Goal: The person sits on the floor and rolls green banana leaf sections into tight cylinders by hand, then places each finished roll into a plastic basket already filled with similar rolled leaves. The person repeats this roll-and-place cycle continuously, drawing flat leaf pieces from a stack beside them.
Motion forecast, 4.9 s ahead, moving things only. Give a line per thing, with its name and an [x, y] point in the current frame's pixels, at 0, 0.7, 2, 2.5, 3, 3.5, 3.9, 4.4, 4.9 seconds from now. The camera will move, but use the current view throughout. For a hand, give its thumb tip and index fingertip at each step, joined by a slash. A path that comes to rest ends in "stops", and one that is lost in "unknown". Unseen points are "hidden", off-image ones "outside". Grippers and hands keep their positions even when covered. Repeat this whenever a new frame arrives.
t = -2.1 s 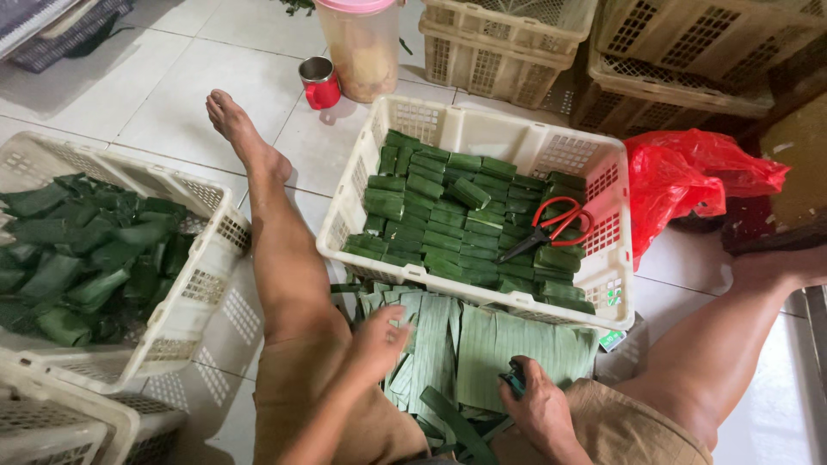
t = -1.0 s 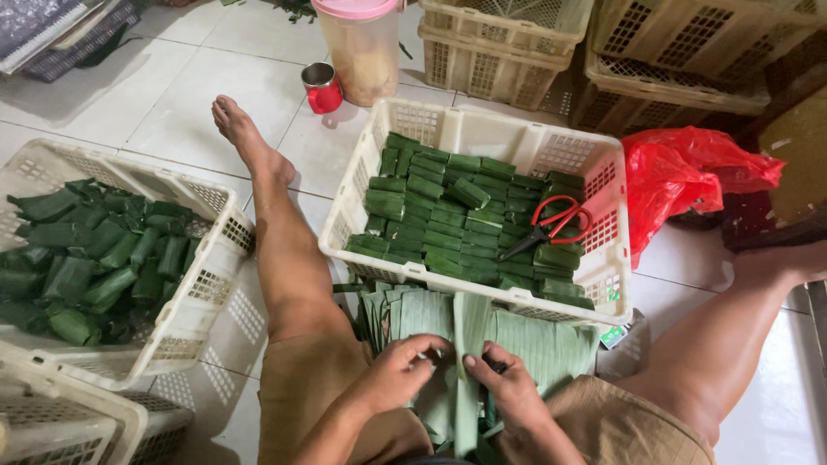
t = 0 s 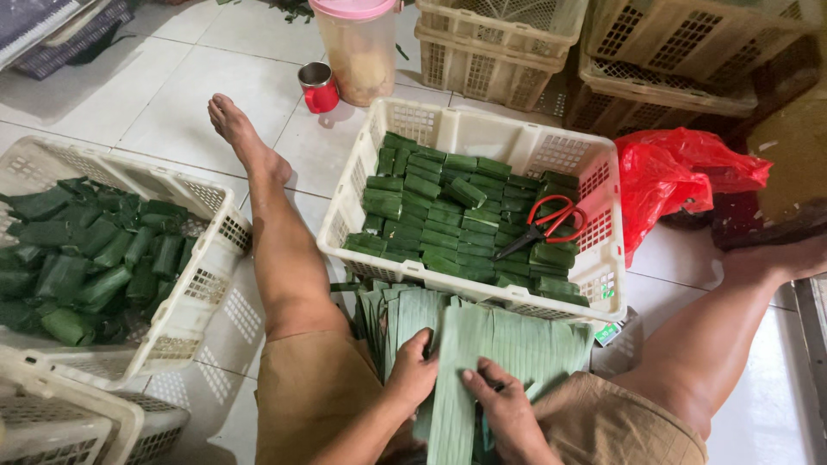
teal stapler: [492, 381] [490, 347] hidden [462, 262] hidden hidden hidden [492, 411] [547, 396]
narrow banana leaf strip: [456, 381] [449, 361] [448, 324] [437, 337] [456, 377] [474, 367] [466, 390] [463, 402] [537, 352]
small folded leaf packet: [467, 194] [467, 194] [441, 195] [439, 277] [458, 355] hidden hidden hidden hidden
left hand: [446, 349]/[447, 338] [445, 336]/[455, 334] [444, 317]/[447, 311] [429, 308]/[439, 309] [447, 335]/[452, 331] [465, 364]/[476, 359] [454, 374]/[464, 370] [475, 403]/[467, 394] [472, 338]/[469, 341]
right hand: [465, 378]/[459, 371] [473, 339]/[481, 333] [431, 198]/[442, 182] [443, 280]/[442, 255] [494, 364]/[492, 344] [487, 385]/[505, 360] [473, 418]/[477, 394] [475, 424]/[476, 388] [538, 344]/[542, 341]

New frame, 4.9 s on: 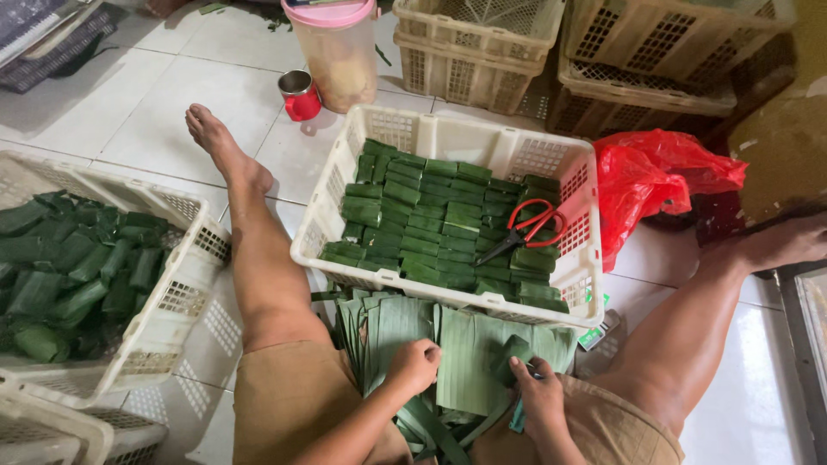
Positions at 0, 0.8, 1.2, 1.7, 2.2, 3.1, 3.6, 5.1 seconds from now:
teal stapler: [522, 406] [502, 385] [493, 412] [485, 421] [484, 418] [480, 422] [484, 422] [484, 408]
wide banana leaf wrapper: [470, 362] [468, 372] [454, 390] [442, 400] [450, 398] [441, 417] [444, 415] [436, 438]
left hand: [446, 348]/[443, 350] [463, 368]/[451, 336] [467, 419]/[478, 389] [457, 420]/[460, 366] [449, 401]/[461, 377] [437, 432]/[453, 388] [445, 446]/[453, 388] [428, 394]/[432, 390]
right hand: [512, 352]/[518, 348] [482, 379]/[480, 368] [474, 404]/[467, 389] [465, 415]/[464, 377] [457, 417]/[468, 386] [469, 415]/[472, 407] [483, 366]/[460, 360] [460, 396]/[457, 388]

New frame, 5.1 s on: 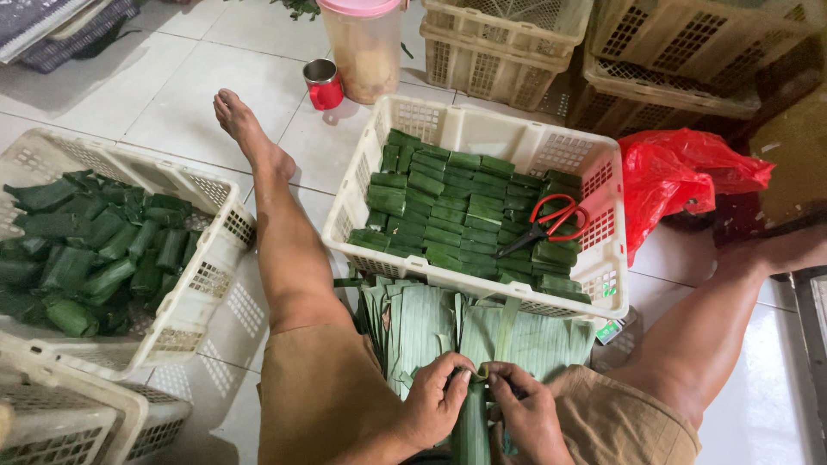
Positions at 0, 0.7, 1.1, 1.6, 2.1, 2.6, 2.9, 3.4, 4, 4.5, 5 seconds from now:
teal stapler: [514, 391] [513, 401] [515, 397] [521, 392] [520, 393] [516, 396] [508, 438] [495, 418] [492, 420] [483, 420] [528, 391]
wide banana leaf wrapper: [472, 416] [477, 424] [477, 425] [479, 422] [460, 420] [456, 424] [447, 417] [439, 435] [446, 441] [441, 435] [472, 407]
left hand: [466, 373]/[470, 370] [472, 373]/[477, 378] [481, 388]/[477, 381] [472, 370]/[489, 385] [472, 357]/[480, 373] [473, 360]/[480, 373] [465, 359]/[472, 377] [471, 379]/[466, 386] [484, 394]/[477, 395] [469, 391]/[459, 396] [463, 375]/[482, 373]
right hand: [491, 379]/[487, 372] [486, 396]/[491, 385] [493, 388]/[497, 383] [492, 387]/[496, 376] [492, 386]/[501, 372] [491, 386]/[496, 378] [491, 398]/[489, 385] [485, 436]/[499, 372] [481, 439]/[490, 387] [475, 428]/[477, 390] [504, 381]/[501, 363]

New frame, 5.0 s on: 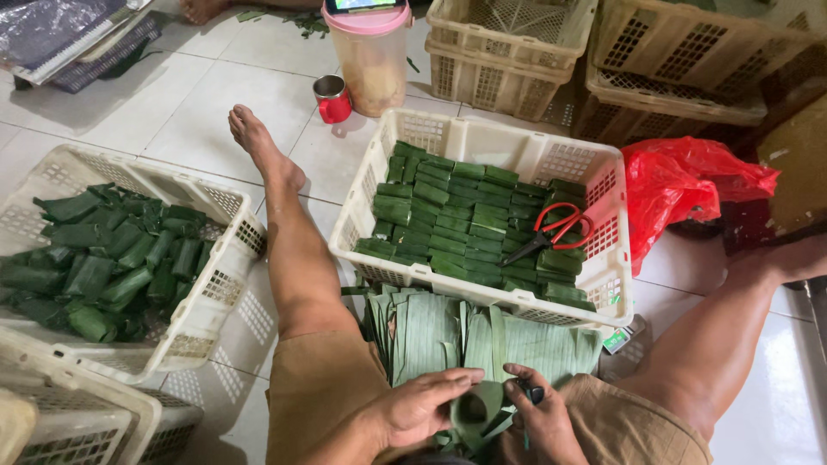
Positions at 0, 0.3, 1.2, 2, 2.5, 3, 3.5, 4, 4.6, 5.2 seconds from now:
teal stapler: [530, 398] [531, 407] [523, 445] [523, 447] [528, 455] [524, 443] [515, 443] [498, 434] [487, 438] [532, 406]
wide banana leaf wrapper: [473, 413] [474, 370] [474, 435] [474, 450] [477, 453] [475, 459] [464, 424] [455, 432] [453, 436] [417, 387]
left hand: [463, 380]/[482, 379] [469, 375]/[481, 350] [471, 400]/[480, 397] [467, 415]/[475, 409] [480, 418]/[484, 414] [487, 425]/[479, 420] [468, 380]/[475, 391] [471, 395]/[470, 403] [472, 420]/[470, 415] [419, 363]/[428, 360]
right hand: [506, 388]/[504, 370] [510, 390]/[507, 367] [497, 409]/[496, 401] [495, 432]/[494, 416] [503, 440]/[504, 427] [500, 428]/[502, 416] [499, 419]/[500, 402] [477, 453]/[489, 389] [474, 450]/[487, 421] [517, 409]/[526, 391]

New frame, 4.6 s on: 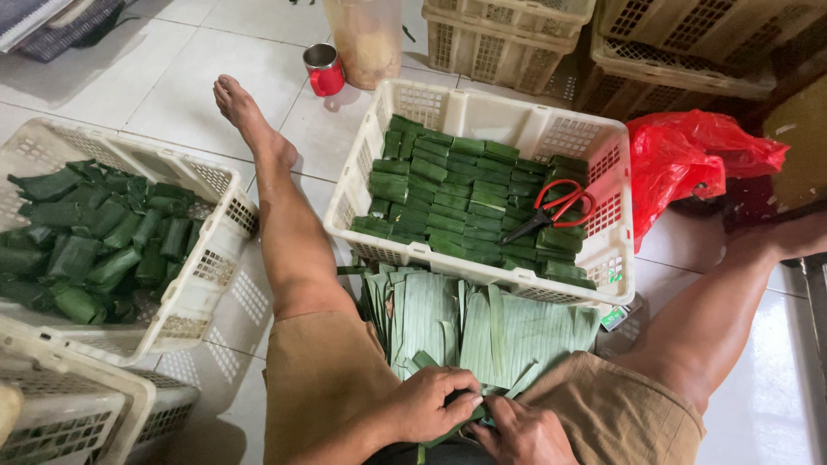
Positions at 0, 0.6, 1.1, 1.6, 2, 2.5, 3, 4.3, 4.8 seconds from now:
teal stapler: [488, 417] [532, 385] [515, 384] [529, 382] [519, 381] [445, 316] [473, 315] hidden hidden
wide banana leaf wrapper: [455, 416] [417, 367] hidden hidden hidden hidden hidden hidden hidden
pale banana leaf strip: hidden [424, 313] [424, 313] [436, 315] [414, 323] [382, 331] [405, 330] [383, 280] [351, 225]
thin banana leaf strip: hidden hidden hidden hidden [444, 315] [424, 322] [441, 324] [429, 293] [406, 253]
left hand: [475, 401]/[473, 396] [420, 344]/[429, 340] [296, 296]/[305, 283] [427, 315]/[405, 294] [409, 298]/[411, 290] [379, 303]/[385, 296] [398, 306]/[407, 294] [407, 262]/[420, 254] [188, 30]/[208, 37]
right hand: [476, 429]/[488, 400] [517, 388]/[526, 370] [496, 382]/[507, 364] [515, 378]/[520, 349] [493, 365]/[500, 364] [422, 314]/[441, 302] [448, 305]/[457, 304] [407, 208]/[401, 198] [366, 181]/[369, 164]

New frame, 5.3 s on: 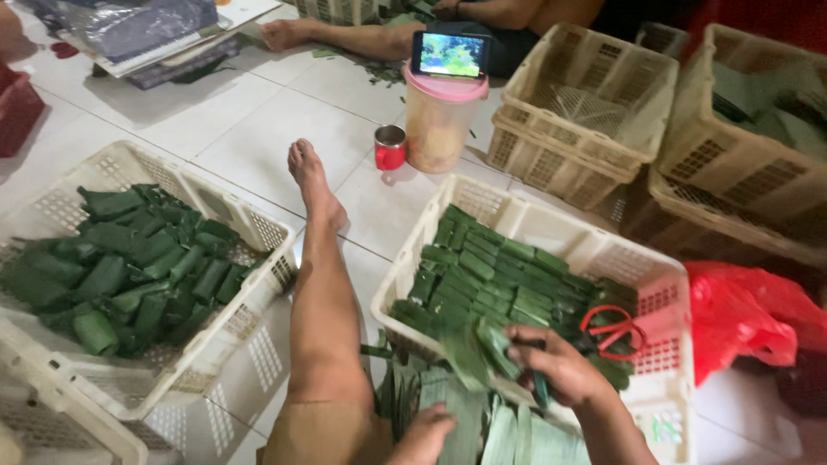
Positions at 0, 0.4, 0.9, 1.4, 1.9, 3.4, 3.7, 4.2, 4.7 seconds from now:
teal stapler: [538, 378] outside outside outside hidden outside outside outside outside
pale banana leaf strip: [437, 407] outside outside outside outside outside outside outside outside
small folded leaf packet: [488, 351] outside outside hidden hidden hidden hidden hidden hidden
left hand: [415, 307]/[428, 297] [480, 428]/[502, 442] outside/[490, 460] outside outside outside outside outside outside
right hand: [510, 351]/[498, 336] outside/[516, 461] outside outside outside outside outside outside outside

